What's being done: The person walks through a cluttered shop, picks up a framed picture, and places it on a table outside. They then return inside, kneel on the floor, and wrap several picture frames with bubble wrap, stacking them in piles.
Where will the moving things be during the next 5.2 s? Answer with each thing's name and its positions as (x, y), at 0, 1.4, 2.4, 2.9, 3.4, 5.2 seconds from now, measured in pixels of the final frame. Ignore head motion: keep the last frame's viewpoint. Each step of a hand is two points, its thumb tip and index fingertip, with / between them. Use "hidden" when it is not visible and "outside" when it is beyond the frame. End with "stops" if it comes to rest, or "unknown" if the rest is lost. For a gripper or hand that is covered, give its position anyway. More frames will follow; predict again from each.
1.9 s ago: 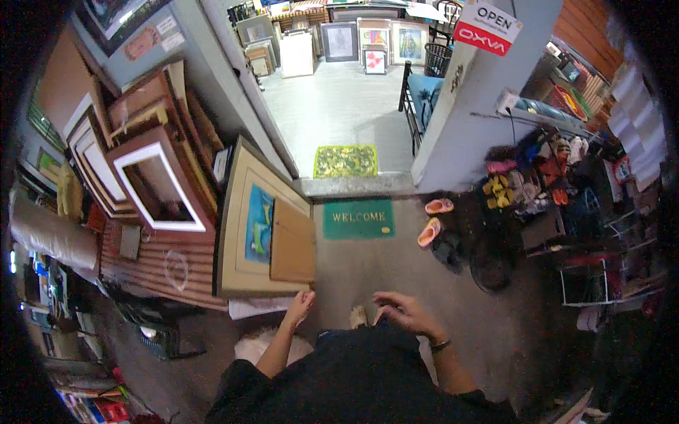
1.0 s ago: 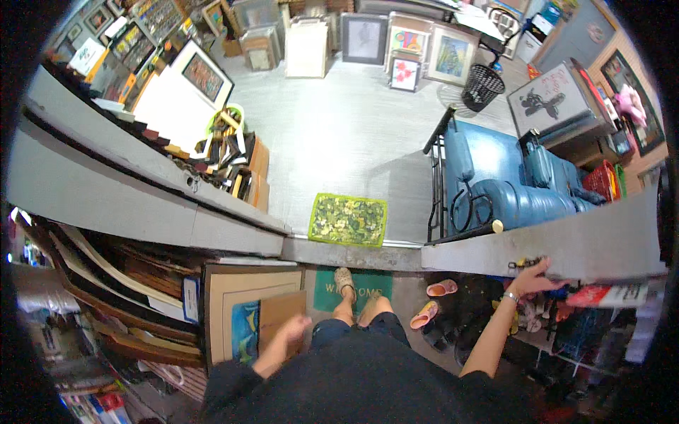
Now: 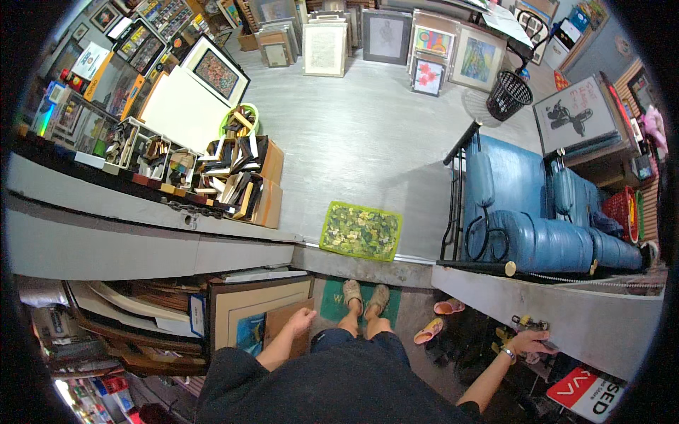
left hand: (314, 313)/(310, 316) (331, 149)/(330, 155) (317, 110)/(316, 120) (298, 89)/(297, 96) (300, 46)/(297, 53) (362, 25)/(365, 18)
right hand: (550, 332)/(558, 349) (438, 293)/(433, 297) (421, 131)/(422, 137) (390, 56)/(394, 59) (376, 27)/(381, 21) (390, 25)/(388, 18)

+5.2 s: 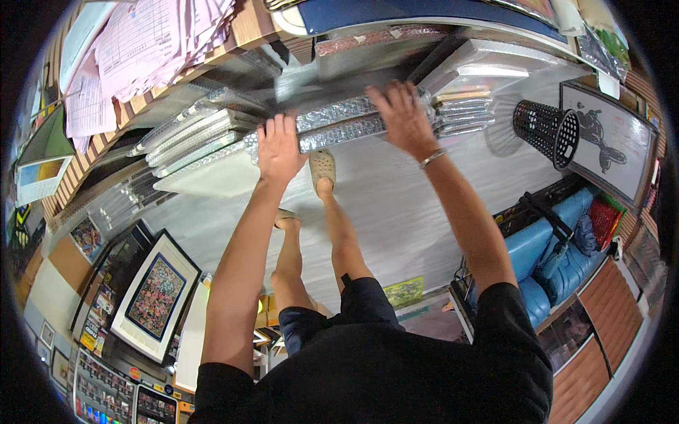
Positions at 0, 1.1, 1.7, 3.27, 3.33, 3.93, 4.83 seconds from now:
bubble-wrapped cream-framed picture: (212, 175) (212, 175) (222, 178) (370, 180) (360, 187) (287, 223) (249, 228)
bubble-wrapped grey-framed pictures: (339, 124) (337, 78) stops
left hand: (304, 150)/(293, 109) (268, 185)/(250, 169) (205, 220)/(187, 206) (306, 206)/(301, 192) (290, 211)/(284, 200) (226, 246)/(242, 237) (220, 255)/(231, 249)
right hand: (390, 116)/(379, 89) (323, 140)/(321, 111) (234, 174)/(232, 168) (401, 229)/(400, 209) (399, 230)/(395, 210) (281, 241)/(279, 238) (246, 250)/(246, 242)

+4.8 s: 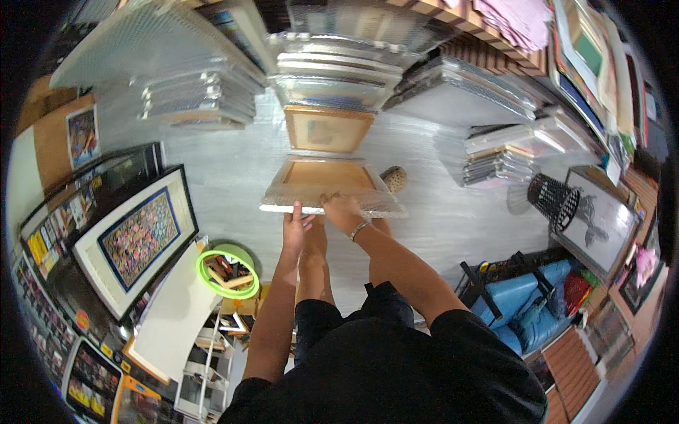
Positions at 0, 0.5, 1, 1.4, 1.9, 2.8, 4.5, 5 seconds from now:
bubble-wrapped cream-framed picture: (331, 189) (328, 178) (349, 132) (332, 131) (328, 127) stops
left hand: (295, 203)/(298, 205) (296, 181)/(271, 173) (322, 114)/(321, 94) (329, 131)/(318, 107) (455, 235)/(458, 212) outside outside (224, 404)/(216, 402)
right hand: (327, 208)/(327, 201) (354, 190)/(356, 180) (414, 193)/(417, 183) (443, 265)/(444, 261) (412, 299)/(409, 294) (354, 342)/(348, 336) (360, 326)/(359, 316) (400, 314)/(404, 305)

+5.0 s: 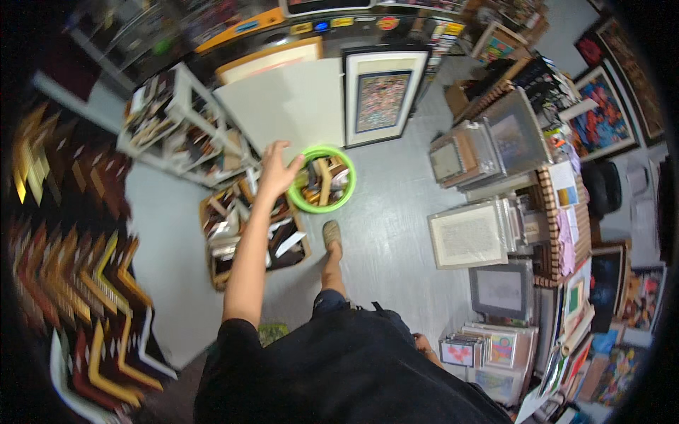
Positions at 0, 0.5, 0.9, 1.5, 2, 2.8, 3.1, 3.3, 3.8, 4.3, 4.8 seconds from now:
large black-framed floral tapestry: (382, 99) (382, 99) (382, 99) (382, 99) (382, 99) (414, 121) (421, 121) (436, 107) (363, 81) (284, 378) outside
large off-white mat board: (289, 106) (294, 109) (287, 127) (293, 108) stops
left hand: (300, 157)/(287, 143) (289, 86)/(282, 70) (300, 124)/(288, 103) (332, 150)/(323, 146) (362, 100)/(349, 100) (355, 120)/(350, 106) (355, 122)/(353, 110) (377, 118)/(369, 107) (360, 229)/(319, 226) outside outside
right hand: (408, 334)/(409, 335) (422, 278)/(420, 280) (399, 295)/(398, 298) (428, 215)/(433, 220) (436, 97)/(440, 91) (434, 107)/(433, 104) (437, 103)/(434, 97) (459, 89)/(453, 80) (442, 23)/(426, 10) (246, 284)/(227, 272) (186, 408)/(191, 411)

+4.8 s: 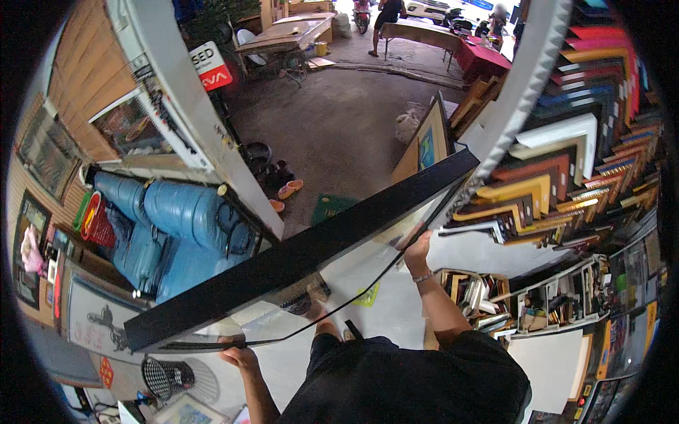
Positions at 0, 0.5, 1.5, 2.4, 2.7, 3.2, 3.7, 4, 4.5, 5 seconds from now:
large black-framed floral tapestry: (313, 270) (349, 141) (354, 66) (359, 49) (378, 44) (398, 36) (406, 34) (408, 35) (411, 35) (411, 27)
left hand: (226, 348)/(232, 337) (267, 142)/(266, 140) (328, 35)/(330, 41) (342, 26)/(343, 33) (356, 30)/(360, 35) (377, 21)/(379, 26) (388, 21)/(389, 25) (392, 23)/(393, 26) (402, 25)/(402, 27) (419, 30)/(419, 31)
right hand: (428, 228)/(410, 221) (447, 126)/(444, 125) (393, 40)/(393, 53) (391, 46)/(391, 55) (403, 38)/(403, 46) (417, 31)/(416, 37) (423, 29)/(423, 33) (425, 28)/(426, 32) (426, 29)/(426, 31) (420, 28)/(423, 30)

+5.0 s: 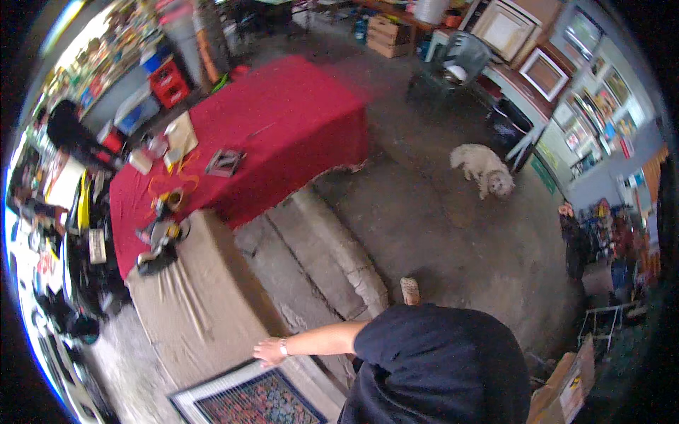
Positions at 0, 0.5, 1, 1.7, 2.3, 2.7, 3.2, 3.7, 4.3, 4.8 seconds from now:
left hand: (260, 369)/(256, 372) (344, 301)/(333, 300) (417, 195)/(412, 195) (527, 164)/(522, 165) (543, 161)/(542, 164) (555, 142)/(552, 145) (555, 144)/(553, 147) (548, 132)/(548, 135) (560, 124)/(559, 126) (557, 125)/(555, 126)
right hand: (265, 369)/(258, 357) (487, 221)/(488, 224) (528, 257)/(527, 257) (559, 230)/(557, 234) (575, 203)/(573, 206) (573, 194)/(573, 196) (576, 155)/(575, 158) (574, 157)/(573, 160) (572, 157)/(571, 160) (578, 150)/(577, 152)

